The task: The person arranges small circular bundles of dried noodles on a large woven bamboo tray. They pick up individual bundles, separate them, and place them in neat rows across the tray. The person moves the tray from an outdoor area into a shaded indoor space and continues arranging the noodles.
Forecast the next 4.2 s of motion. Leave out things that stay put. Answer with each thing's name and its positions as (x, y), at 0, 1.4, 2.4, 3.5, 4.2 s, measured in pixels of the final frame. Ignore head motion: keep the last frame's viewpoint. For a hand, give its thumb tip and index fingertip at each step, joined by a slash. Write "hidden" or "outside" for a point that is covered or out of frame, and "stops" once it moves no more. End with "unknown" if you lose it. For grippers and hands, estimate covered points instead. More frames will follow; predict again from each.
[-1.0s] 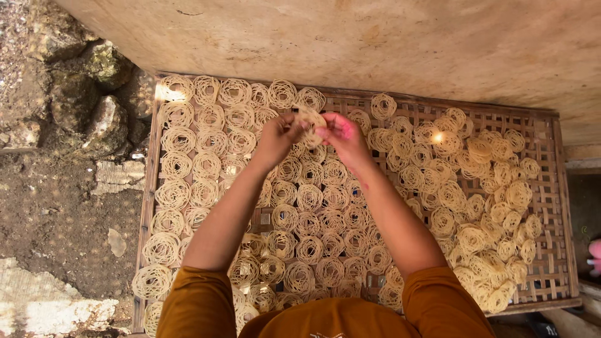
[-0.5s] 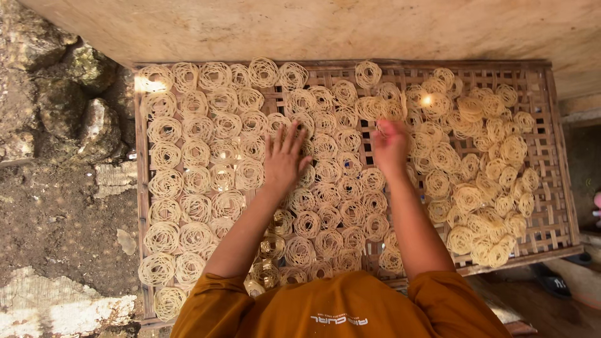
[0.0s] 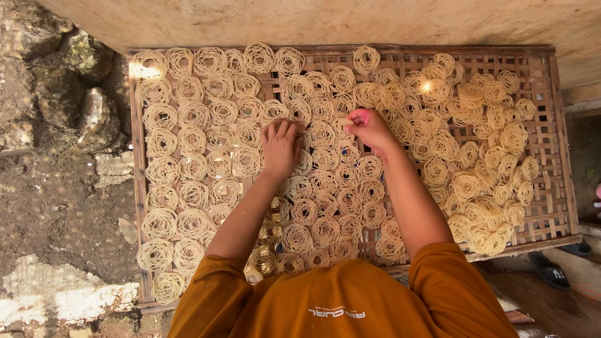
round dried noodle bundle: (344, 128) (388, 127) hidden hidden hidden
clump of stuck-together noodle bundles: (335, 158) (335, 158) (352, 170) (396, 201) (424, 198)
left hand: (301, 138)/(300, 126) (331, 156)/(341, 140) (333, 178)/(334, 166) (360, 179)/(375, 168) (395, 161)/(393, 143)
right hand: (344, 128)/(344, 121) (366, 146)/(377, 129) (362, 191)/(363, 175) (402, 202)/(387, 185) (409, 176)/(407, 165)

